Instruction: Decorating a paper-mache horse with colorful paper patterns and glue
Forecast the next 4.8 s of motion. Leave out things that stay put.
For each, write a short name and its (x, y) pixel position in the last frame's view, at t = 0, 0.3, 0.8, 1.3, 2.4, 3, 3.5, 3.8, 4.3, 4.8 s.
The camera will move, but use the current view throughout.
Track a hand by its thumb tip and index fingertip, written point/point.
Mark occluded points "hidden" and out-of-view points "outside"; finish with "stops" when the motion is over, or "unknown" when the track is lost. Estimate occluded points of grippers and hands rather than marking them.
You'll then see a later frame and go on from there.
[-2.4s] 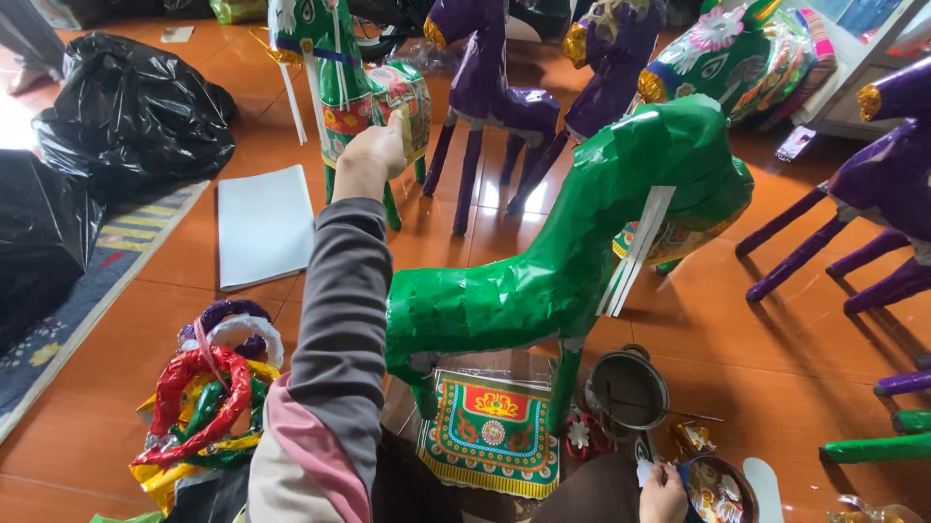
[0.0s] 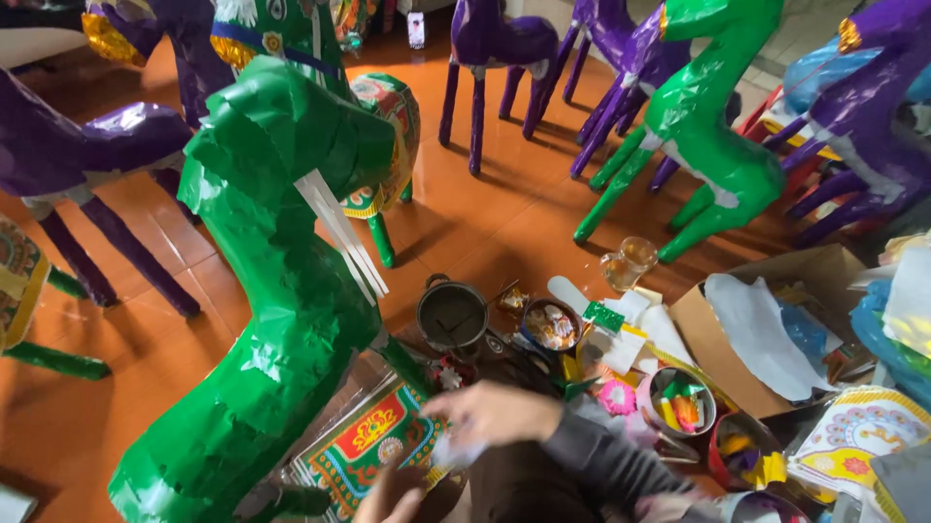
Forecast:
colorful dragon paper cutout: (458, 447) (436, 506) (438, 438) (430, 322) (355, 387) (388, 361) (366, 358) (367, 362) (438, 296) (662, 110)
left hand: (419, 491)/(407, 450) (426, 506)/(429, 481) (406, 499)/(409, 492) outside/(403, 518) (355, 394)/(356, 395) (366, 378)/(358, 371) (349, 395)/(344, 396) (353, 393)/(349, 392) (323, 418)/(320, 417) (322, 451)/(326, 439)
right hand: (453, 448)/(460, 447) (427, 498)/(402, 464) (445, 437)/(440, 432) (430, 327)/(435, 327) (407, 423)/(394, 421) (388, 353)/(390, 343) (387, 335)/(384, 322) (390, 342)/(390, 327) (448, 284)/(452, 275) (687, 89)/(697, 76)

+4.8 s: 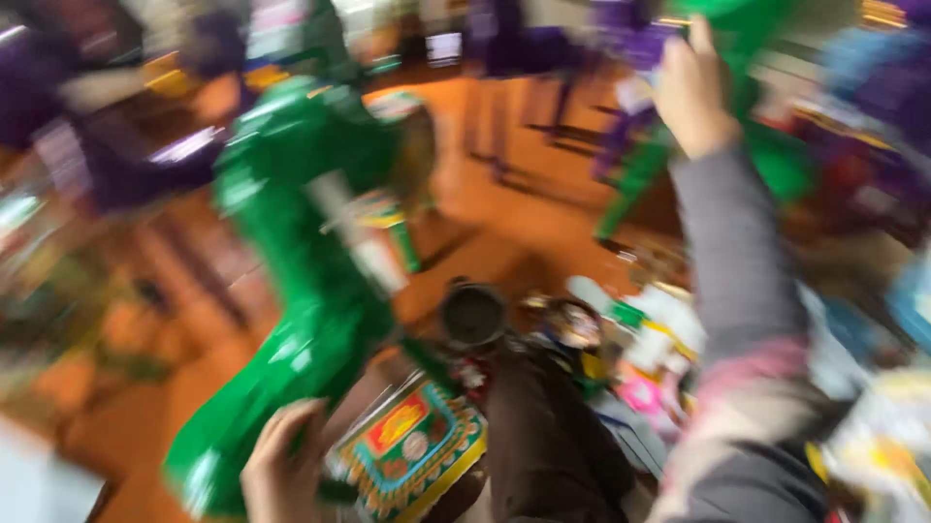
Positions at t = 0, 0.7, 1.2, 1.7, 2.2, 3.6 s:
green paper-mache horse: (320, 320) (320, 320) (337, 303) (335, 307) stops
colorful dragon paper cutout: (636, 94) (389, 154) (308, 179) (305, 170) (310, 171) hidden
left hand: (318, 421)/(321, 410) (308, 324)/(245, 274) (334, 185)/(187, 110) (312, 174)/(195, 107) (309, 173)/(209, 105) unknown
right hand: (657, 72)/(666, 59) (392, 123)/(392, 116) (335, 174)/(350, 166) (331, 173)/(359, 160) (337, 170)/(365, 139) (502, 388)/(500, 386)

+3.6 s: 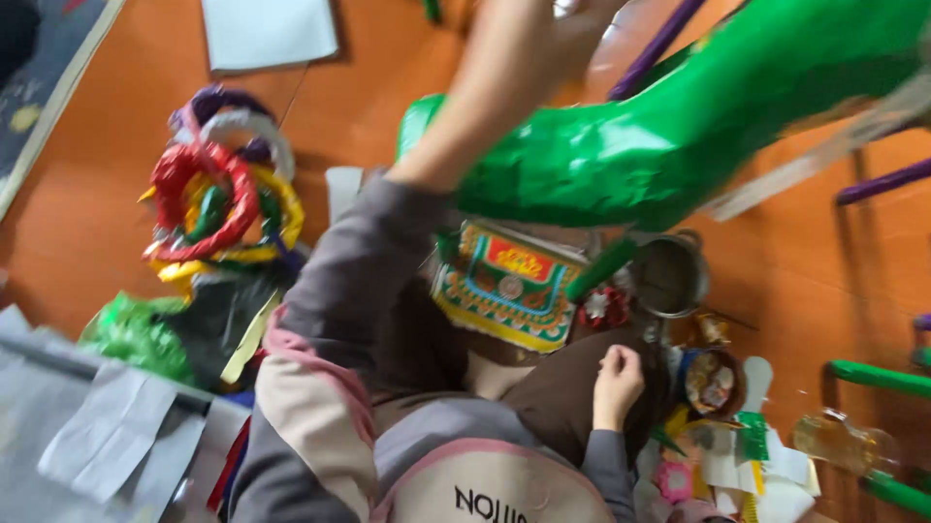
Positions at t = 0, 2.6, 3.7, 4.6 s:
green and white fringed paper tail: hidden hidden (526, 282) (362, 292)
right hand: (615, 350)/(617, 347) (640, 348)/(633, 330) (572, 379)/(566, 358) (520, 308)/(515, 299)

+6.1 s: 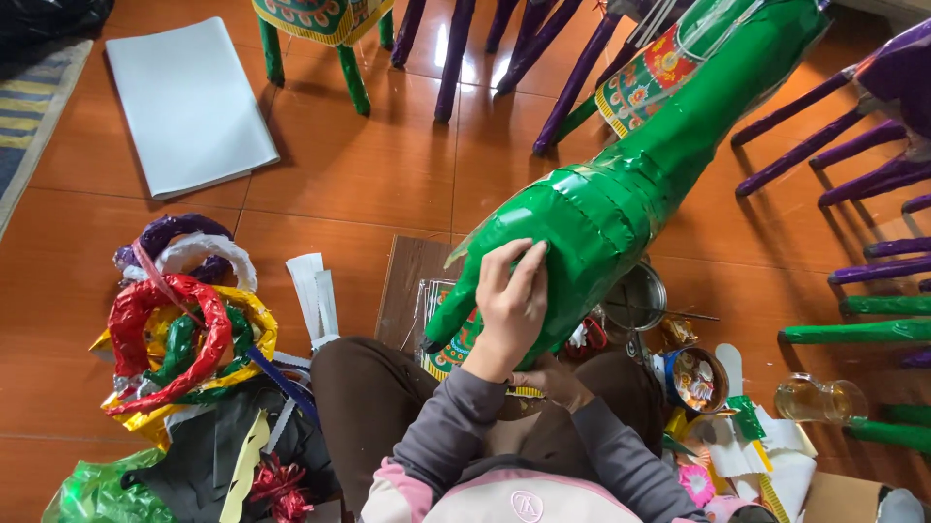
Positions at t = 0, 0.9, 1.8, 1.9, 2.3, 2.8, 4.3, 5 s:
green paper-mache horse: (626, 196) (628, 183) (606, 228) (603, 221) (583, 218) (536, 213) (567, 183) (581, 187)
thin glue applicator stick: (628, 307) (628, 307) (628, 307) (628, 307) (628, 307) (628, 307) (602, 305) (602, 273)
green and white fringed paper tail: (473, 241) (469, 279) (469, 279) (469, 279) hidden hidden hidden hidden
left hand: (536, 254)/(543, 245) (567, 290)/(551, 242) (436, 370)/(406, 369) (431, 365)/(407, 362) (423, 323)/(408, 315) (425, 309)/(414, 307) (432, 307)/(406, 285) (432, 307)/(415, 295)
right hand: (502, 375)/(501, 338) (502, 374)/(499, 339) (573, 323)/(592, 329) (575, 325)/(600, 327) (568, 313)/(578, 303) (555, 288)/(568, 279) (605, 351)/(607, 336) (605, 305)/(594, 297)

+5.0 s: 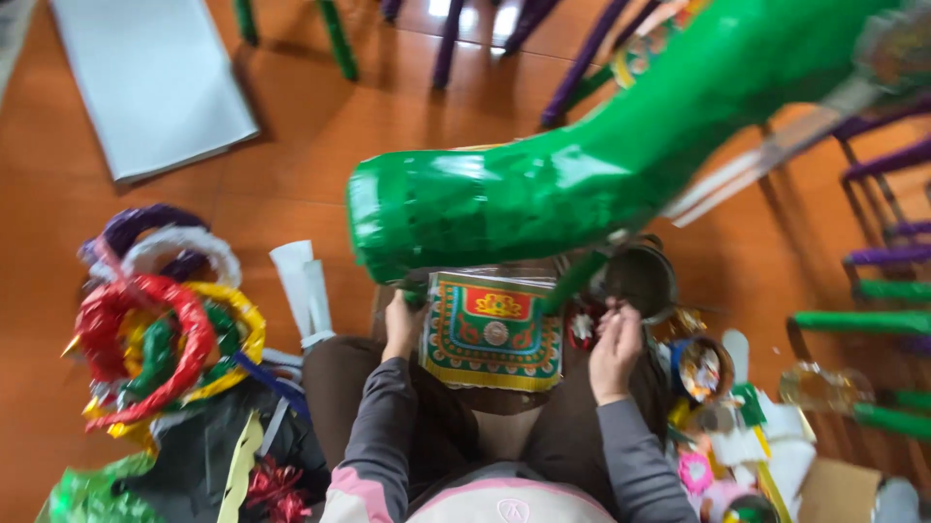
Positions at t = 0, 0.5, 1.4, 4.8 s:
green paper-mache horse: (596, 177) (591, 199) (587, 208) (587, 208)
thin glue applicator stick: (617, 279) (654, 298) (654, 298) hidden
creased handwritten note: outside outside outside (18, 360)
left hand: (431, 305)/(413, 292) (427, 306)/(396, 281) (471, 379)/(466, 337) outside
right hand: (620, 318)/(609, 309) (658, 360)/(658, 355) (572, 372)/(562, 356) unknown

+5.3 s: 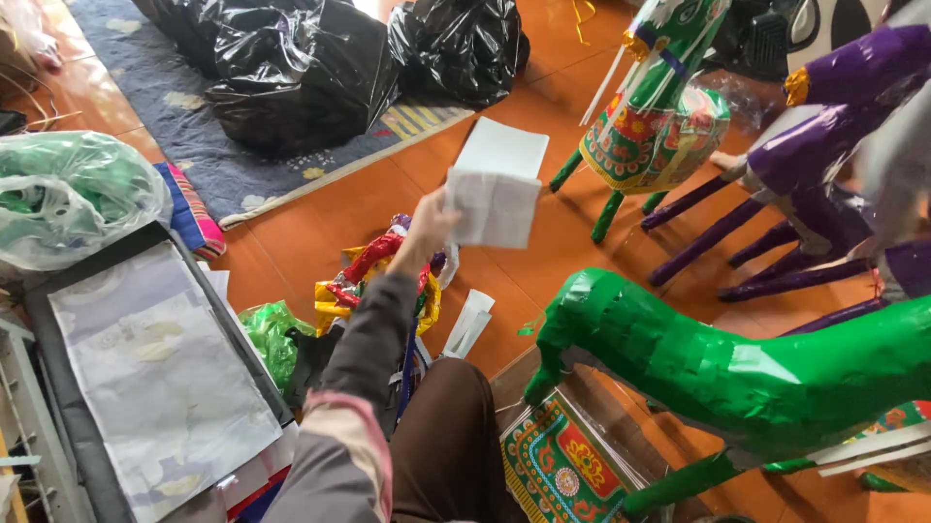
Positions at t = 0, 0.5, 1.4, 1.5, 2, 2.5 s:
creased handwritten note: (492, 208) (470, 303) (443, 314) (442, 314) (436, 313) (433, 313)
left hand: (465, 223)/(467, 198) (437, 316)/(444, 302) (413, 325)/(421, 311) (412, 324)/(421, 312) (406, 322)/(417, 311) (400, 322)/(413, 310)

